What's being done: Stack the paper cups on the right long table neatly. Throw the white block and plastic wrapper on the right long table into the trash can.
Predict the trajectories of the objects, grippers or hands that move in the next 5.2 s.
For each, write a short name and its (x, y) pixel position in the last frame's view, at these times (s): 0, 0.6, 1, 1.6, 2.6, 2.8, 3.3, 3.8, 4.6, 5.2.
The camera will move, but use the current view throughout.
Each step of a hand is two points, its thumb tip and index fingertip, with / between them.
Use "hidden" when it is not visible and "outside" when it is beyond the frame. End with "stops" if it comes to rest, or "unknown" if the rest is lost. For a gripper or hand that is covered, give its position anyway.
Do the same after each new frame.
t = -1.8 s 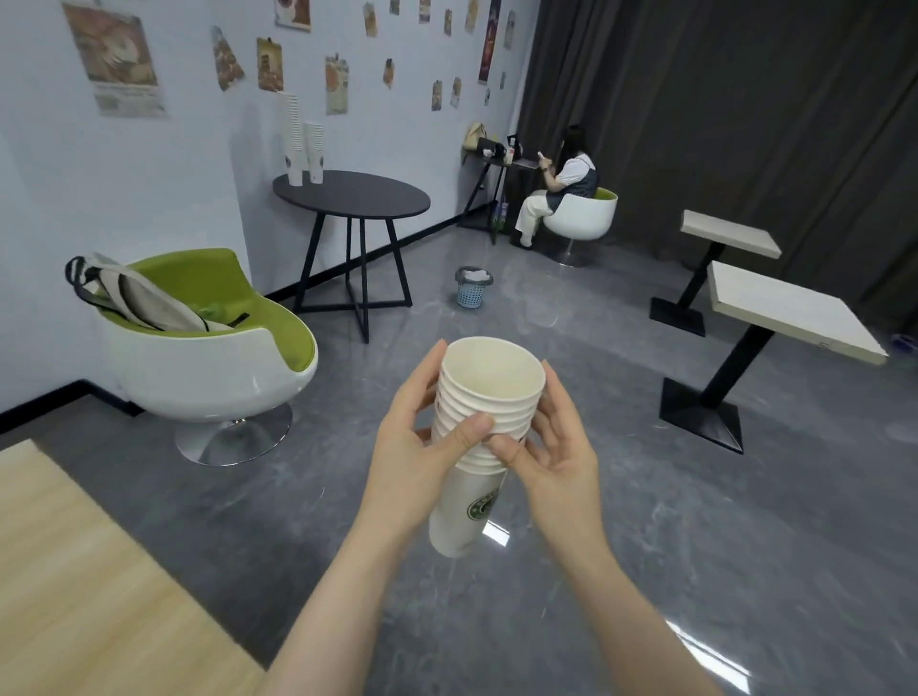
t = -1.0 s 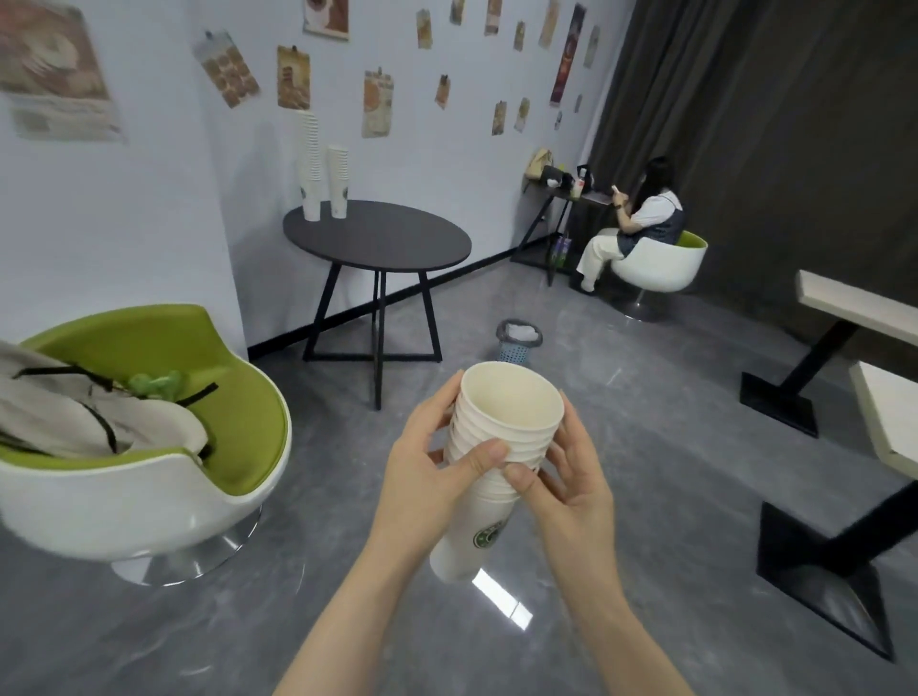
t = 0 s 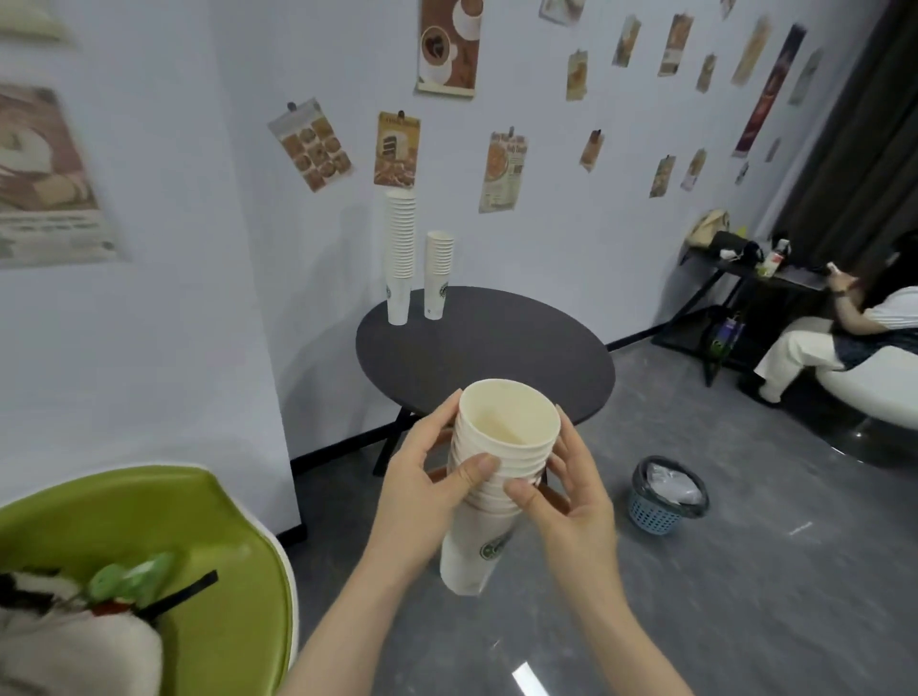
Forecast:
short stack of white paper cups: (492, 481) (494, 276) (474, 215) (444, 167) (446, 213) (446, 218) (450, 206) hidden hidden hidden
left hand: (498, 460)/(467, 391) (492, 262)/(476, 231) (472, 191)/(458, 169) (443, 147)/(431, 126) (443, 206)/(436, 192) (443, 213)/(434, 200) (442, 200)/(437, 192) (362, 296)/(329, 294) unknown
right hand: (505, 485)/(548, 410) (500, 271)/(517, 234) (478, 200)/(493, 173) (447, 155)/(463, 131) (449, 213)/(459, 195) (450, 219)/(459, 204) (463, 210)/(460, 197) (395, 281)/(364, 273) unknown

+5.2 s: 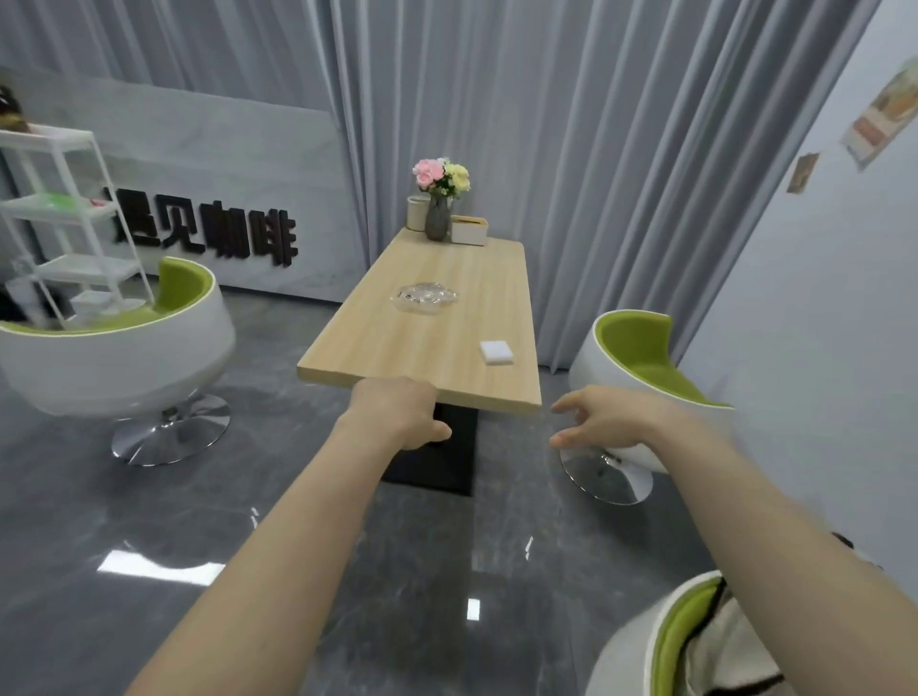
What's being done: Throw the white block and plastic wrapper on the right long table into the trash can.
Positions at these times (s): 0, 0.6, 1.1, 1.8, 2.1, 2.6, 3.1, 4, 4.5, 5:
single white paper cup: (521, 387) (521, 387) (521, 387) (521, 387) (521, 387) (521, 387) (521, 387) (539, 377) (565, 327) (580, 265)
left hand: (448, 423)/(429, 405) (510, 303)/(504, 294) (585, 296)/(579, 297) (580, 296)/(569, 299) (565, 297)/(554, 299) (553, 310)/(546, 306) (540, 351)/(523, 341) (543, 360)/(533, 355) (567, 311)/(560, 301) (590, 254)/(577, 239)
right hand: (545, 443)/(548, 405) (553, 310)/(555, 302) (613, 301)/(613, 294) (585, 290)/(579, 288) (574, 293)/(568, 291) (568, 305)/(556, 295) (561, 339)/(543, 325) (555, 368)/(543, 352) (574, 312)/(565, 305) (594, 247)/(590, 234)

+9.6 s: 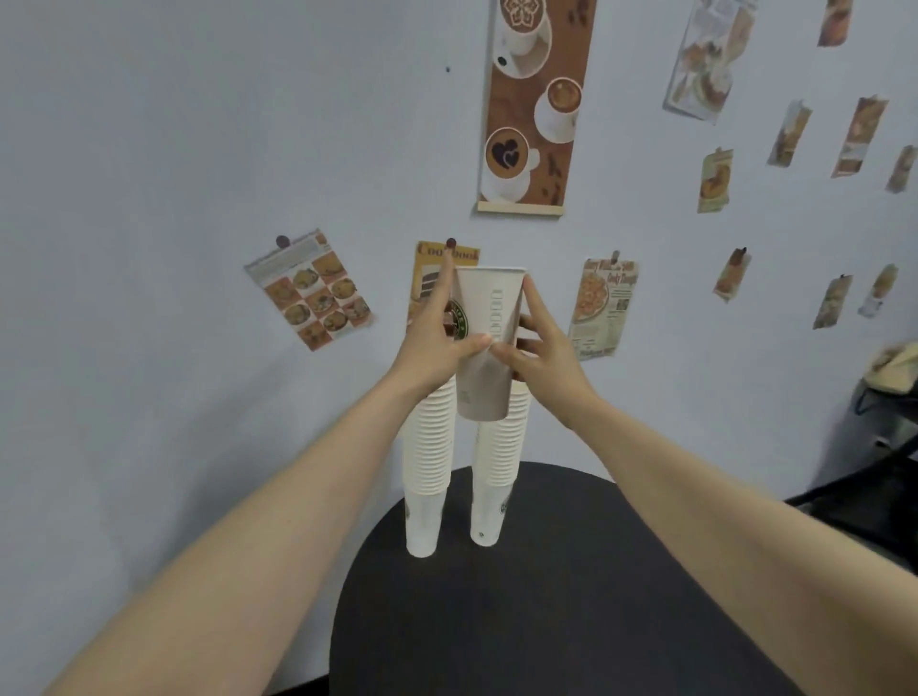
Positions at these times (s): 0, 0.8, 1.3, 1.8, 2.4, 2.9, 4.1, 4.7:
single white paper cup: (486, 342) (518, 328) (514, 334) (508, 378) hidden hidden hidden hidden
left hand: (491, 334)/(445, 246) (519, 329)/(499, 274) (515, 335)/(495, 284) (502, 384)/(493, 371) (379, 403)/(358, 373) unknown
right hand: (490, 341)/(525, 270) (522, 339)/(549, 289) (513, 362)/(536, 318) (509, 395)/(517, 374) (408, 420)/(397, 393) unknown

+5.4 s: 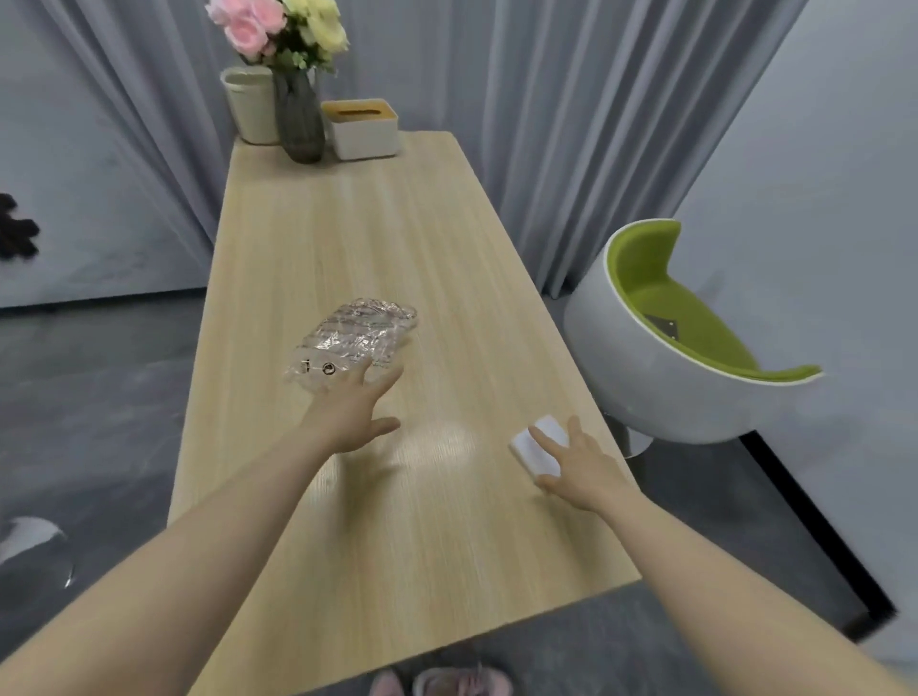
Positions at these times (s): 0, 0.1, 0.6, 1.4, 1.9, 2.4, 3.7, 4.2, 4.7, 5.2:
clear plastic wrapper: (353, 340) (353, 340) (366, 343) (451, 407) (718, 577) hidden hidden hidden hidden hidden
white foam block: (541, 446) (541, 446) (541, 448) (562, 470) outside hidden hidden hidden hidden hidden
left hand: (398, 418)/(398, 361) (399, 387)/(389, 333) (392, 382)/(382, 343) (414, 414)/(430, 420) (658, 581)/(678, 589) unknown
right hand: (534, 472)/(532, 420) (532, 471)/(529, 422) (528, 472)/(526, 420) (545, 491)/(558, 432) outside unknown

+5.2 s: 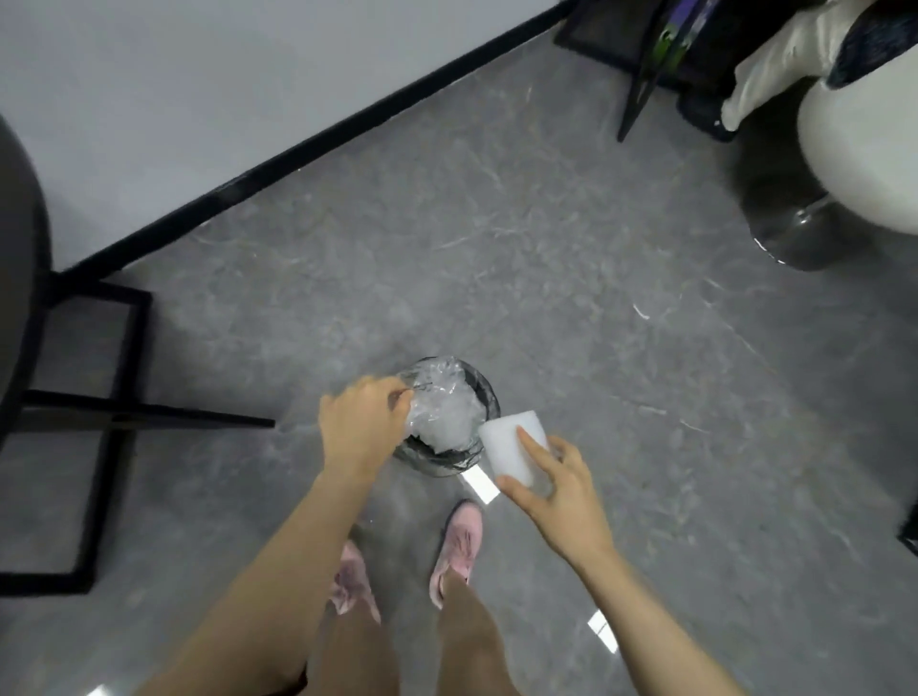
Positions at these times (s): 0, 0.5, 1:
white foam block: (514, 448) (481, 401) (451, 425)
left hand: (402, 387)/(400, 386) (438, 404)/(436, 410) (438, 444)/(431, 424)
right hand: (498, 478)/(519, 428) (472, 417)/(483, 389) (453, 457)/(455, 430)

